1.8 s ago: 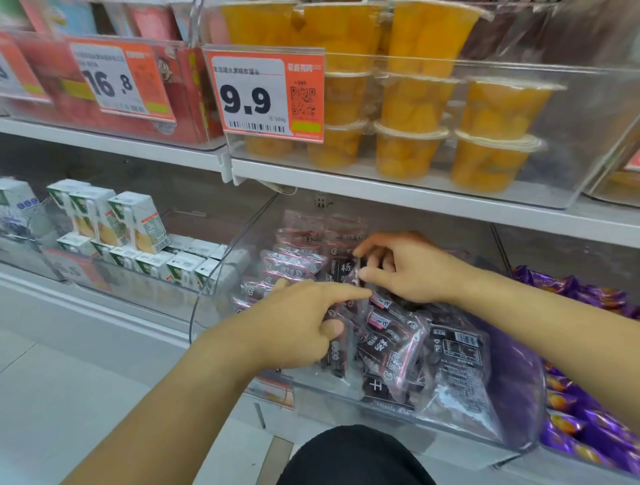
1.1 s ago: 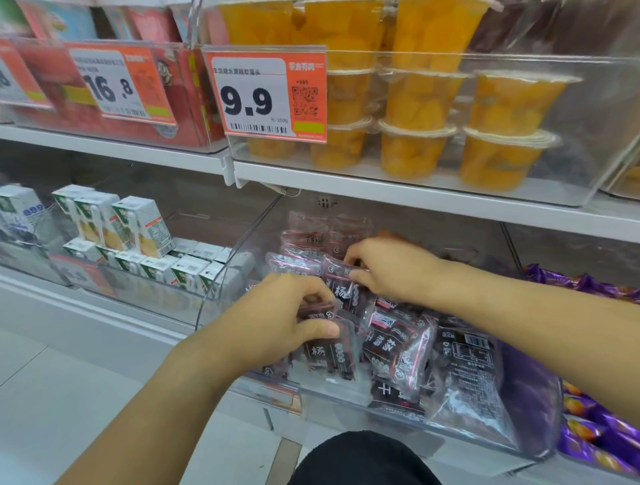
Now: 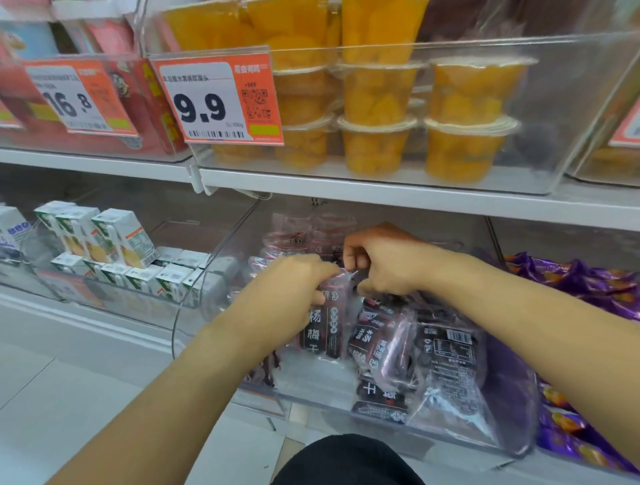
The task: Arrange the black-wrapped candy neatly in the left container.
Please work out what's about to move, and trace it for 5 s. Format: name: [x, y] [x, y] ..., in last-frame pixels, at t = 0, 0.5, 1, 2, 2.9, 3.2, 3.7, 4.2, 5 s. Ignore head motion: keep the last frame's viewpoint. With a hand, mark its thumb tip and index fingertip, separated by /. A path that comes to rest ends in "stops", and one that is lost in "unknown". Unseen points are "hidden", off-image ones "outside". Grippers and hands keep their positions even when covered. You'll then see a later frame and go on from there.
black-wrapped candy packet: [325, 318] [324, 338] [326, 319] [332, 298] [317, 296] [317, 296] hidden hidden hidden
black-wrapped candy packet: [368, 335] [368, 335] [368, 335] [368, 335] [361, 346] [360, 333] [349, 303] [249, 297] [241, 284]
black-wrapped candy packet: hidden hidden hidden hidden [388, 289] [411, 290] [423, 285] [315, 313] [310, 325]
left hand: [314, 291]/[338, 272] [324, 350]/[336, 281] [311, 319]/[335, 264] [322, 318]/[333, 245] [373, 375]/[319, 357] [357, 364]/[334, 345] [357, 333]/[335, 313] [268, 326]/[223, 282] [268, 325]/[232, 244]
right hand: [355, 292]/[350, 268] [358, 294]/[354, 265] [364, 292]/[357, 269] [374, 296]/[374, 274] [389, 294]/[386, 279] [419, 282]/[410, 265] [464, 274]/[453, 247] [322, 300]/[330, 283] [311, 334]/[312, 279]

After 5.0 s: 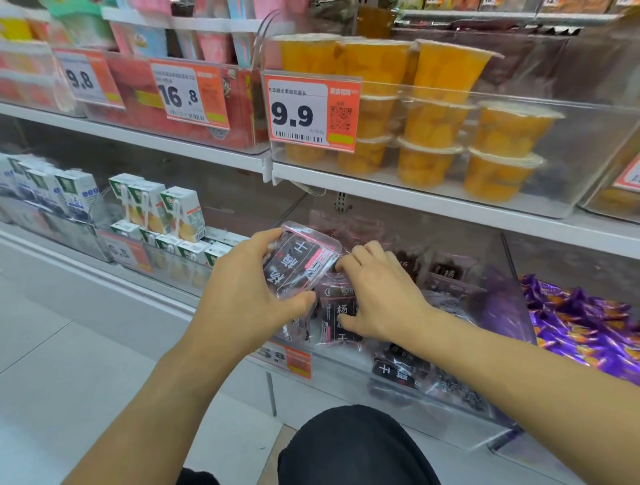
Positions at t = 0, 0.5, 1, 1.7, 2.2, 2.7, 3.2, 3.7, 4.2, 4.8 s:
black-wrapped candy packet: [299, 260] [305, 271] [264, 298] [288, 293] [306, 310] [355, 275] [346, 318] [347, 325] [345, 331] [341, 321]
black-wrapped candy packet: [338, 310] [345, 306] [339, 310] [338, 311] [342, 324] [341, 326] hidden hidden hidden hidden
left hand: [318, 296]/[295, 227] [324, 301]/[300, 231] [300, 326]/[273, 249] [309, 317]/[285, 248] [308, 352]/[308, 254] [358, 263]/[335, 225] [328, 307]/[318, 259] [310, 296]/[314, 260] [316, 304]/[313, 264] [326, 295]/[319, 256]
right hand: [339, 318]/[344, 271] [333, 309]/[361, 264] [326, 319]/[354, 255] [331, 313]/[356, 235] [345, 309]/[379, 241] [346, 306]/[359, 284] [358, 328]/[370, 311] [336, 306]/[370, 302] [330, 314]/[354, 282] [329, 320]/[344, 274]

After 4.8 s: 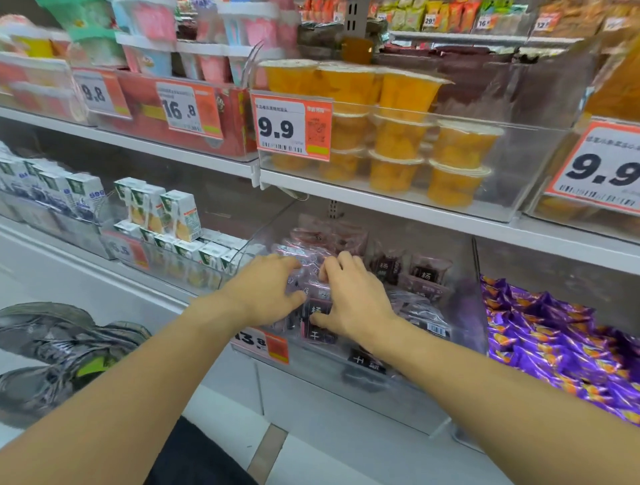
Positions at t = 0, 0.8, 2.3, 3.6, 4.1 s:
black-wrapped candy packet: [386, 265] [382, 267] [318, 316] [316, 321] [316, 321]
left hand: [306, 291]/[302, 256] [323, 283]/[313, 272] [318, 333]/[327, 276] [305, 299]/[305, 267] [306, 300]/[300, 268]
right hand: [309, 314]/[324, 273] [395, 260]/[392, 254] [310, 343]/[331, 276] [372, 343]/[369, 306] [386, 300]/[374, 302]

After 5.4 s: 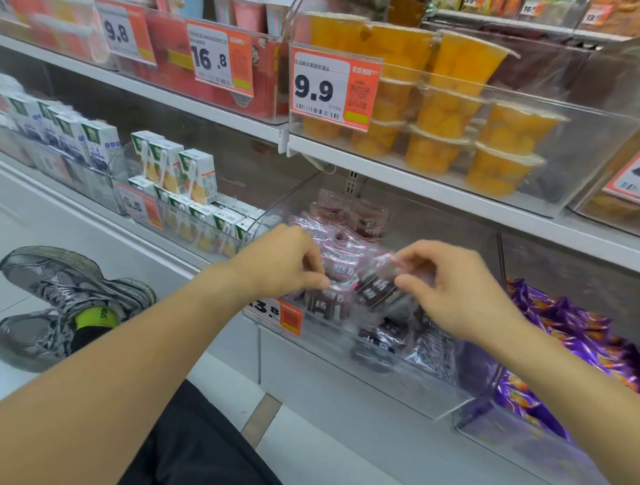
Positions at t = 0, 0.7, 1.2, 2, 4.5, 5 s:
black-wrapped candy packet: [378, 286] [324, 312] [324, 306] [326, 312] stops
left hand: [332, 279]/[322, 279] [330, 289]/[327, 262] [321, 282]/[321, 265] [343, 311]/[343, 249] unknown
right hand: [396, 279]/[392, 265] [327, 303]/[340, 298] [332, 306]/[349, 284] [372, 245]/[367, 246] [378, 217]/[384, 228] [384, 224]/[384, 223]

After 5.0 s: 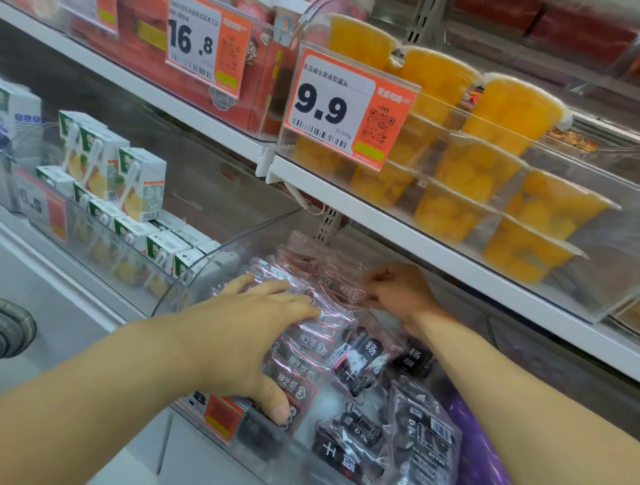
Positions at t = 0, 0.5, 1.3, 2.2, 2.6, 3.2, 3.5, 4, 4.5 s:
black-wrapped candy packet: [362, 358] [362, 362] [380, 336] [391, 325] [390, 345] [390, 345] [390, 345] [383, 350] hidden
black-wrapped candy packet: [414, 357] [414, 357] [414, 357] [414, 357] [414, 357] [405, 344] [397, 332] [400, 347] [393, 338]
right hand: [362, 285]/[363, 284] [365, 335]/[380, 307] [392, 313]/[399, 303] [408, 301]/[414, 302] [365, 339]/[391, 317] [409, 333]/[400, 298] [386, 321]/[395, 299] [358, 315]/[374, 294] [421, 333]/[422, 335]

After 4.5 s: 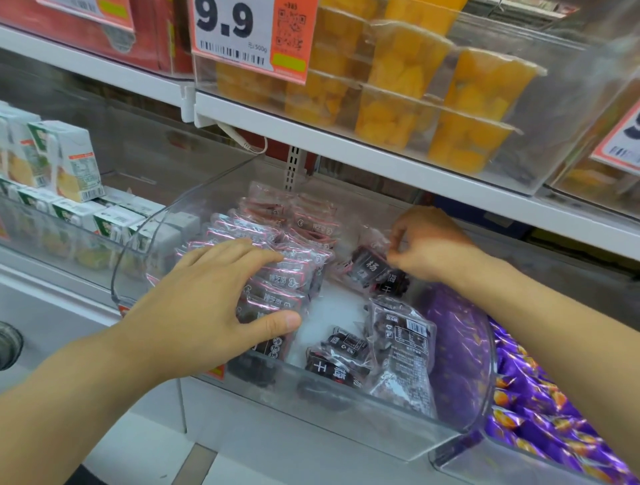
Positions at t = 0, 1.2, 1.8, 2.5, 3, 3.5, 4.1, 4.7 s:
black-wrapped candy packet: hidden [355, 251] [355, 240] [358, 233] [356, 237] [358, 234] hidden hidden
black-wrapped candy packet: [368, 264] [351, 272] [350, 270] [354, 267] [357, 270] [355, 263] stops
right hand: [391, 252]/[393, 253] [361, 273]/[360, 207] [356, 270]/[355, 209] [340, 252]/[366, 227] [341, 266]/[367, 227] [353, 252]/[366, 223] [371, 337]/[373, 270] [391, 348]/[360, 304]

